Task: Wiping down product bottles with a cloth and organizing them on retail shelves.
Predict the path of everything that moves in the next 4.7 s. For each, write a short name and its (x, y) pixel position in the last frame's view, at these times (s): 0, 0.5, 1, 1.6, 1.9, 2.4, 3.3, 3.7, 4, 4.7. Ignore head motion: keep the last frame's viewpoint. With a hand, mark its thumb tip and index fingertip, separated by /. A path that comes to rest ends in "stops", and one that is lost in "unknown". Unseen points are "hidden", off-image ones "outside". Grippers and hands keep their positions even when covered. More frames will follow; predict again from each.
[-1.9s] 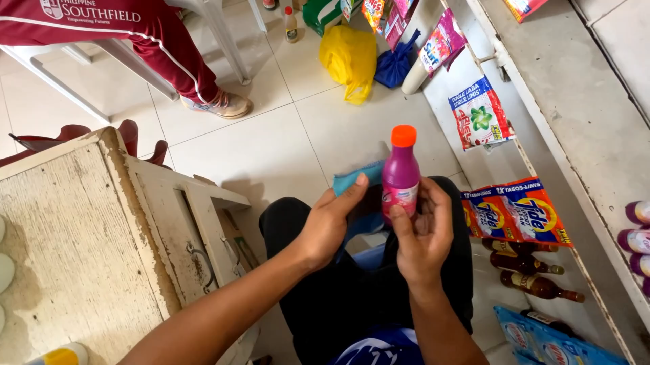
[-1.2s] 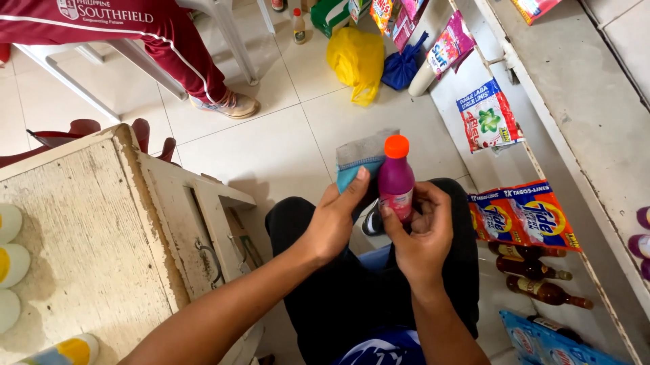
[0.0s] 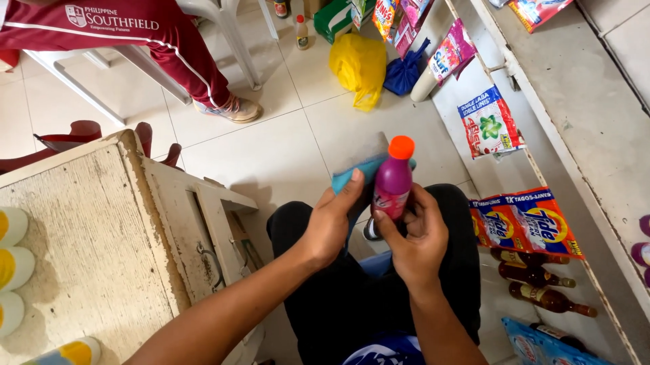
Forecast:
purple bleach bottle with orange cap: (393, 182) (395, 192) (395, 185) (383, 185) (396, 176) (385, 176) (399, 178) (389, 185) (391, 183) (380, 184)
blue and gray cloth: (362, 174) (365, 180) (366, 190) (356, 182) (364, 194) (356, 183) (366, 198) (363, 194) (362, 184) (354, 177)
left hand: (363, 162)/(388, 174) (376, 166)/(396, 189) (371, 161)/(390, 184) (349, 154)/(373, 167) (355, 164)/(379, 169) (349, 155)/(375, 158) (365, 162)/(382, 177) (360, 166)/(383, 166) (356, 160)/(380, 165) (348, 156)/(376, 159)
right hand: (368, 216)/(403, 184) (366, 211)/(403, 178) (366, 214)/(399, 181) (375, 213)/(397, 178) (395, 208)/(420, 181) (368, 210)/(406, 175) (390, 210)/(411, 178) (380, 217)/(401, 184) (384, 215)/(406, 180) (381, 216)/(397, 180)

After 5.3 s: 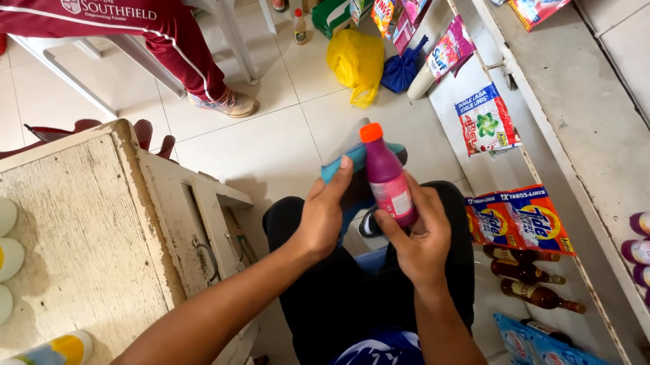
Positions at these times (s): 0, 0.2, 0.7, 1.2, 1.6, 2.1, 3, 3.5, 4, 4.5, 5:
purple bleach bottle with orange cap: (387, 177) (397, 178) (399, 176) (403, 176) (380, 176) (378, 181) (390, 183) (391, 188) (395, 180) (401, 175) (390, 184)
blue and gray cloth: (355, 175) (366, 188) (369, 191) (371, 192) (357, 166) (354, 163) (362, 174) (363, 175) (363, 172) (372, 190) (365, 189)
left hand: (349, 154)/(378, 154) (363, 156)/(391, 171) (372, 162)/(396, 173) (370, 165)/(387, 182) (356, 148)/(380, 156) (347, 159)/(377, 157) (355, 166)/(385, 165) (364, 152)/(387, 174) (362, 157)/(384, 179) (376, 170)/(393, 194) (369, 163)/(389, 190)
right hand: (369, 212)/(402, 174) (381, 208)/(415, 174) (398, 208)/(421, 174) (394, 206)/(422, 174) (383, 206)/(393, 175) (355, 219)/(396, 171) (365, 214)/(408, 171) (369, 218)/(403, 176) (387, 208)/(412, 173) (369, 211)/(423, 176) (380, 211)/(405, 174)

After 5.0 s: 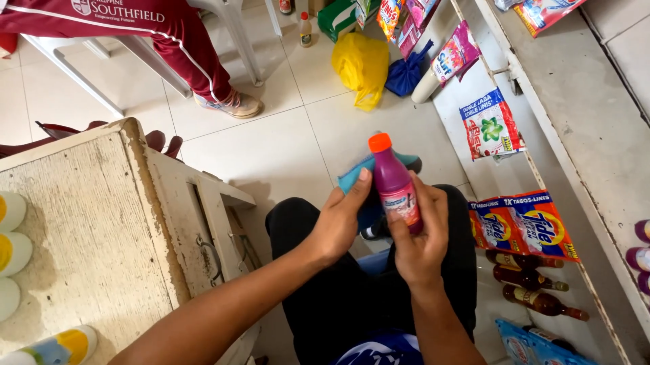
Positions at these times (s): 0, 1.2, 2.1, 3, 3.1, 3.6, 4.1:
purple bleach bottle with orange cap: (394, 185) (399, 179) (406, 180) (399, 182) (406, 178) (401, 187) (407, 190)
blue and gray cloth: (370, 190) (373, 188) (376, 204) (372, 196) (377, 199) (375, 190) (376, 197)
left hand: (374, 163)/(394, 190) (382, 159)/(394, 197) (397, 173)/(399, 208) (388, 162)/(385, 200) (377, 182)/(400, 200) (372, 179)/(399, 183) (401, 173)/(401, 210)
right hand: (384, 212)/(410, 175) (373, 213)/(411, 182) (385, 209)/(414, 182) (383, 208)/(413, 180) (400, 202)/(425, 176) (376, 206)/(410, 176) (378, 212)/(413, 184)

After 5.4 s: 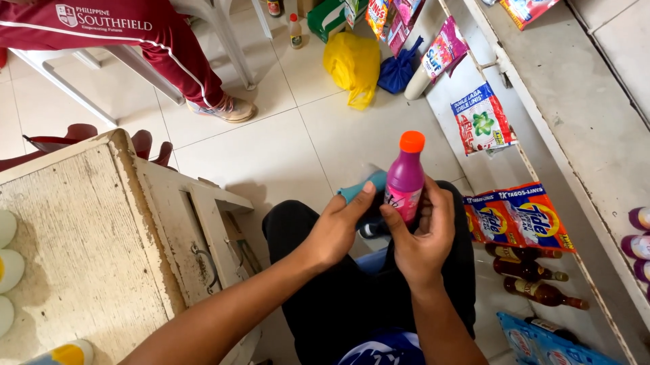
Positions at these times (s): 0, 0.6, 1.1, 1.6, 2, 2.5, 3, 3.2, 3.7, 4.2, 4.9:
purple bleach bottle with orange cap: (404, 179) (398, 178) (395, 176) (399, 177) (396, 177) (394, 175) (400, 165) (400, 168) (430, 176) (457, 177) (592, 166)
blue and gray cloth: (371, 197) (366, 185) (366, 189) (370, 199) (366, 191) (363, 184) (364, 180) (365, 184) (381, 189) (378, 188) (346, 185)
left hand: (390, 170)/(390, 211) (361, 179)/(384, 187) (364, 182)/(387, 199) (388, 168)/(379, 205) (360, 180)/(379, 196) (380, 160)/(381, 196) (356, 170)/(379, 177) (358, 175)/(379, 187) (376, 176)/(378, 214) (375, 172)/(370, 193) (319, 166)/(334, 186)
right hand: (373, 208)/(417, 175) (378, 207)/(404, 178) (370, 203)/(409, 166) (379, 205)/(411, 174) (369, 208)/(405, 172) (372, 205)/(399, 176) (393, 194)/(415, 166) (367, 205)/(406, 169) (423, 198)/(432, 174) (459, 199)/(452, 169) (551, 163)/(605, 164)

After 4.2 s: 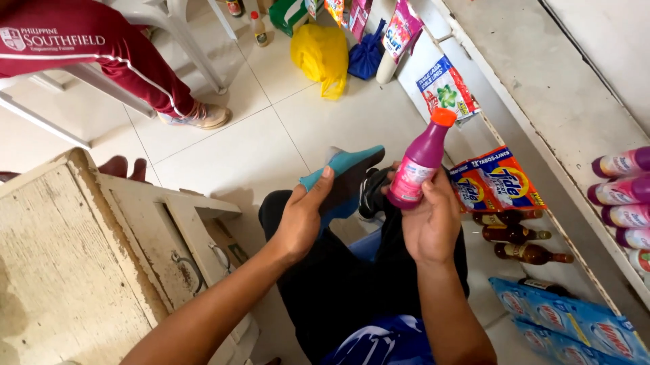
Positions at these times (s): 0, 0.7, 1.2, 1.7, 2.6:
purple bleach bottle with orange cap: (421, 160) (549, 131) (382, 159) (374, 159) (595, 170)
blue and gray cloth: (344, 181) (315, 183) (330, 189) (326, 181) (289, 191)
left hand: (337, 167)/(340, 187) (284, 169)/(305, 186) (329, 167)/(345, 186) (328, 192)/(346, 169) (262, 183)/(270, 183)
right hand: (425, 182)/(417, 153) (512, 133)/(562, 128) (350, 197)/(374, 155) (351, 190)/(378, 154) (559, 170)/(593, 178)

